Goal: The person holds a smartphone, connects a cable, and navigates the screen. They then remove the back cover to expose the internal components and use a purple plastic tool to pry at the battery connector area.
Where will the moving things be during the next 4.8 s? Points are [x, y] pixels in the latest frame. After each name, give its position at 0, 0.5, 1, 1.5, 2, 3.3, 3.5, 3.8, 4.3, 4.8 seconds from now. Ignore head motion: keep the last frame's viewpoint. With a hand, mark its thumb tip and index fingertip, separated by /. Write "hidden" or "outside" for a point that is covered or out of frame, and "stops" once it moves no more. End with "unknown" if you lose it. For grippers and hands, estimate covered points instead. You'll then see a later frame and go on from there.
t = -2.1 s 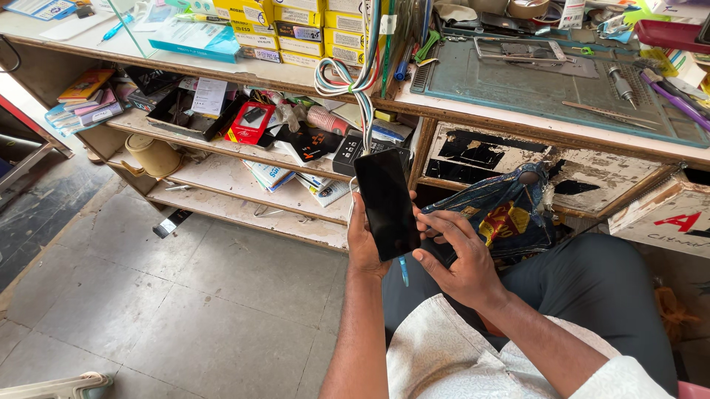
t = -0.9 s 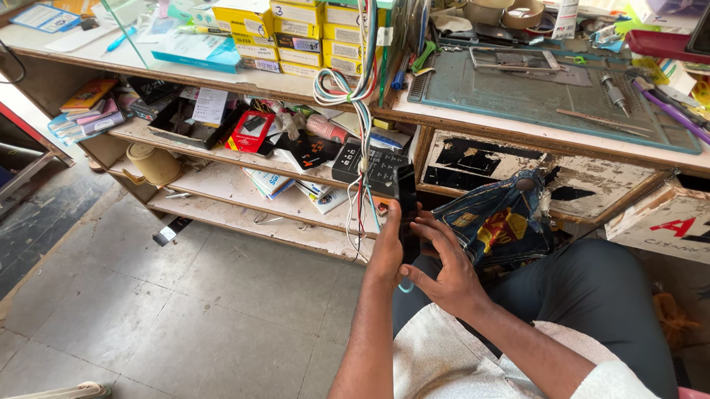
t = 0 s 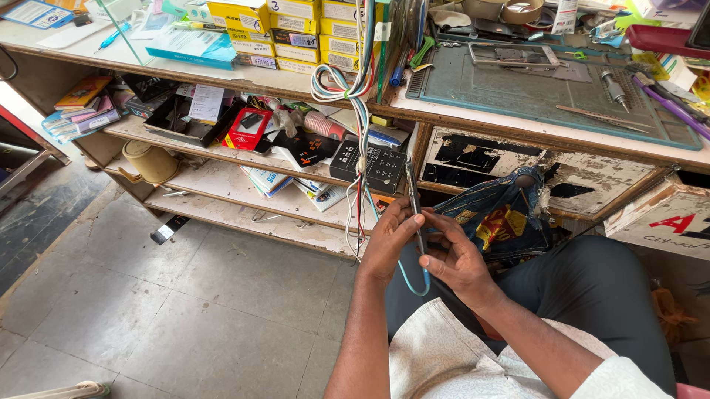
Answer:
black smartphone with open back: [416, 211] [411, 210] [426, 205] [405, 213] [403, 228] [417, 222] [418, 221] [421, 218] stops
left hand: [420, 216]/[416, 199] [388, 211]/[423, 199] [419, 212]/[410, 195] [418, 236]/[422, 197] [411, 247]/[427, 202] [434, 239]/[431, 211] [436, 239]/[432, 213] [438, 245]/[429, 209] [443, 246]/[428, 208] [442, 249]/[426, 209]
right hand: [423, 259]/[424, 217] [408, 261]/[426, 213] [436, 229]/[439, 220] [420, 248]/[415, 222] [415, 241]/[408, 203] [428, 227]/[423, 207] [430, 227]/[425, 209] [433, 228]/[426, 208] [439, 231]/[431, 212] [438, 231]/[430, 213]

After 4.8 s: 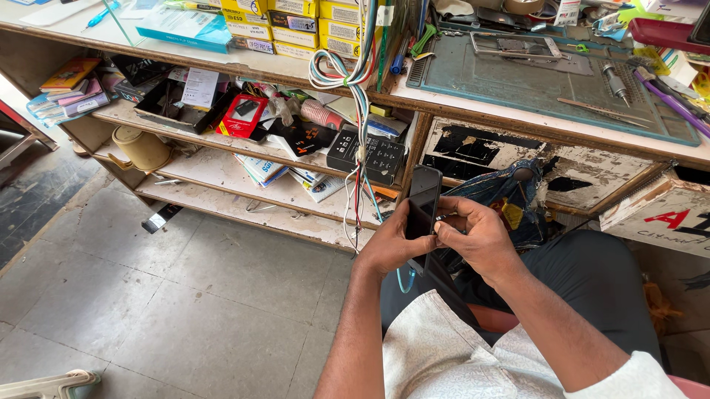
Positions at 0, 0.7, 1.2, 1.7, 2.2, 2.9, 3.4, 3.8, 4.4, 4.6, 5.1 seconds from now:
light blue charging cable: [404, 288] [405, 288] [405, 288] [407, 285] [414, 287] stops
left hand: [441, 242]/[425, 201] [441, 241]/[429, 202] [438, 241]/[425, 198] [411, 233]/[440, 199] [427, 233]/[431, 200] [433, 240]/[434, 189] [432, 241]/[434, 191] [432, 240]/[434, 190] [424, 234]/[436, 195] [440, 242]/[438, 194] [443, 242]/[441, 194]
right hand: [437, 224]/[429, 205] [437, 225]/[430, 205] [434, 225]/[429, 205] [437, 218]/[441, 174] [433, 238]/[437, 180] [426, 244]/[429, 185] [424, 244]/[427, 185] [424, 243]/[425, 185] [424, 240]/[429, 181] stops

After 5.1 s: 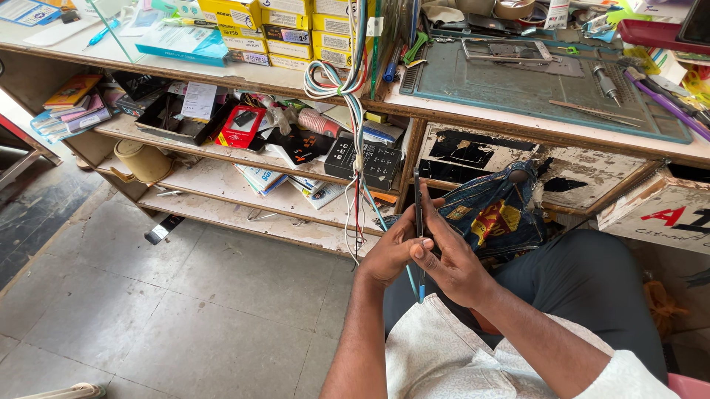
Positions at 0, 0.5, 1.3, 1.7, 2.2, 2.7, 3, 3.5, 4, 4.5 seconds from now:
left hand: [438, 246]/[436, 199] [436, 249]/[433, 200] [431, 247]/[432, 206] [432, 246]/[433, 200] [430, 244]/[428, 197] [430, 245]/[431, 200] [422, 241]/[432, 205] [427, 245]/[432, 208] [431, 249]/[437, 204] [423, 243]/[426, 201]
right hand: [417, 248]/[425, 188] [416, 249]/[424, 188] [414, 251]/[428, 189] [408, 254]/[423, 193] [416, 252]/[422, 194] [411, 256]/[419, 194] [411, 252]/[425, 190] [414, 258]/[424, 192] [413, 256]/[432, 189] [405, 265]/[426, 188]

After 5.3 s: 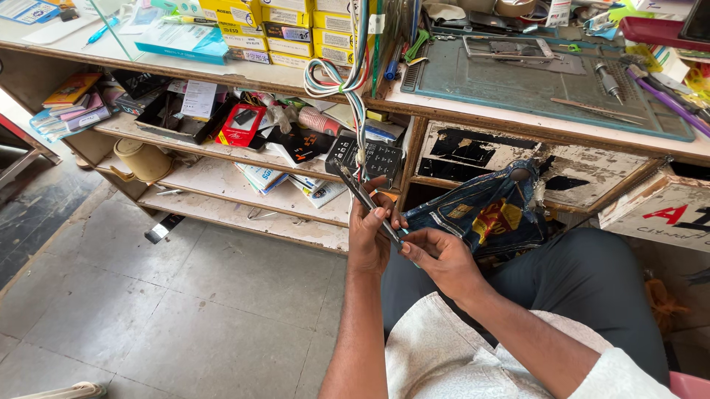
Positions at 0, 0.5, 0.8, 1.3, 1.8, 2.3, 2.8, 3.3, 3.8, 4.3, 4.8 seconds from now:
black smartphone with open back: [369, 205] [369, 206] [365, 207] [363, 207] [361, 206] [356, 206] [355, 206] [350, 205] [417, 224] stops
light blue charging cable: [404, 231] [407, 233] [405, 232] [404, 232] [404, 232] [399, 231] [398, 232] [380, 283] [368, 221] stops
left hand: [386, 207]/[382, 179] [385, 214]/[387, 180] [381, 215]/[385, 181] [381, 215]/[385, 182] [378, 216]/[383, 182] [374, 216]/[376, 179] [375, 218]/[377, 180] [350, 220]/[378, 172] [397, 208]/[444, 221] [407, 213]/[443, 226] [402, 211]/[445, 217]
right hand: [405, 248]/[402, 245] [407, 251]/[404, 246] [407, 251]/[405, 247] [405, 251]/[404, 247] [403, 251]/[402, 247] [400, 249]/[399, 246] [399, 249]/[398, 248] [387, 291]/[385, 277] [438, 213]/[443, 204] [438, 214]/[443, 206] [444, 208]/[446, 202]

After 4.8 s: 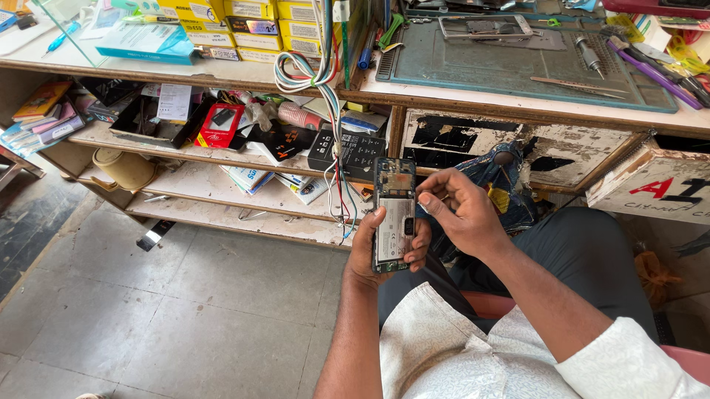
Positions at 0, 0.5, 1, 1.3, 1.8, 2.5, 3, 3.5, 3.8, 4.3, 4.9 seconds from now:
black smartphone with open back: [394, 215] [380, 211] [386, 215] [387, 215] [398, 218] [472, 283] [478, 312] [476, 313] [473, 314] [474, 315] [473, 308]
left hand: [379, 204]/[425, 207] [366, 201]/[397, 179] [374, 200]/[402, 189] [375, 201]/[402, 192] [384, 201]/[416, 198] [458, 270]/[477, 270] [490, 362]/[444, 277] [492, 355]/[448, 277] [489, 354]/[447, 278] [489, 352]/[445, 280] [487, 352]/[437, 269]
right hand: [423, 198]/[425, 192] [413, 248]/[411, 241] [411, 256]/[413, 247] [410, 257]/[410, 247] [423, 256]/[422, 248] [503, 324]/[507, 313] [504, 349]/[514, 337] [502, 346]/[513, 337] stops

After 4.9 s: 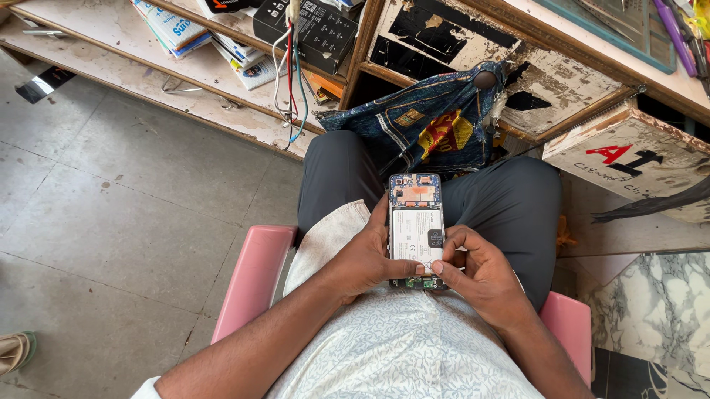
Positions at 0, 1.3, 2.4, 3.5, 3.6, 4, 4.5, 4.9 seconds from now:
purple toothbrush: [676, 37] [676, 37] [676, 37] [669, 58] [647, 76] [527, 221] [467, 266] [462, 278]
left hand: [420, 273]/[389, 186] [422, 265]/[385, 176] [413, 268]/[395, 191] [418, 278]/[404, 194] [417, 276]/[400, 196] [414, 272]/[399, 191] [414, 271]/[408, 202] [414, 271]/[412, 208]
right hand: [434, 266]/[445, 263] [437, 263]/[442, 259] [555, 152]/[548, 134] [653, 75]/[666, 69] [632, 85]/[645, 80] [532, 230]/[535, 216] [475, 272]/[477, 264] [470, 283]/[471, 275]

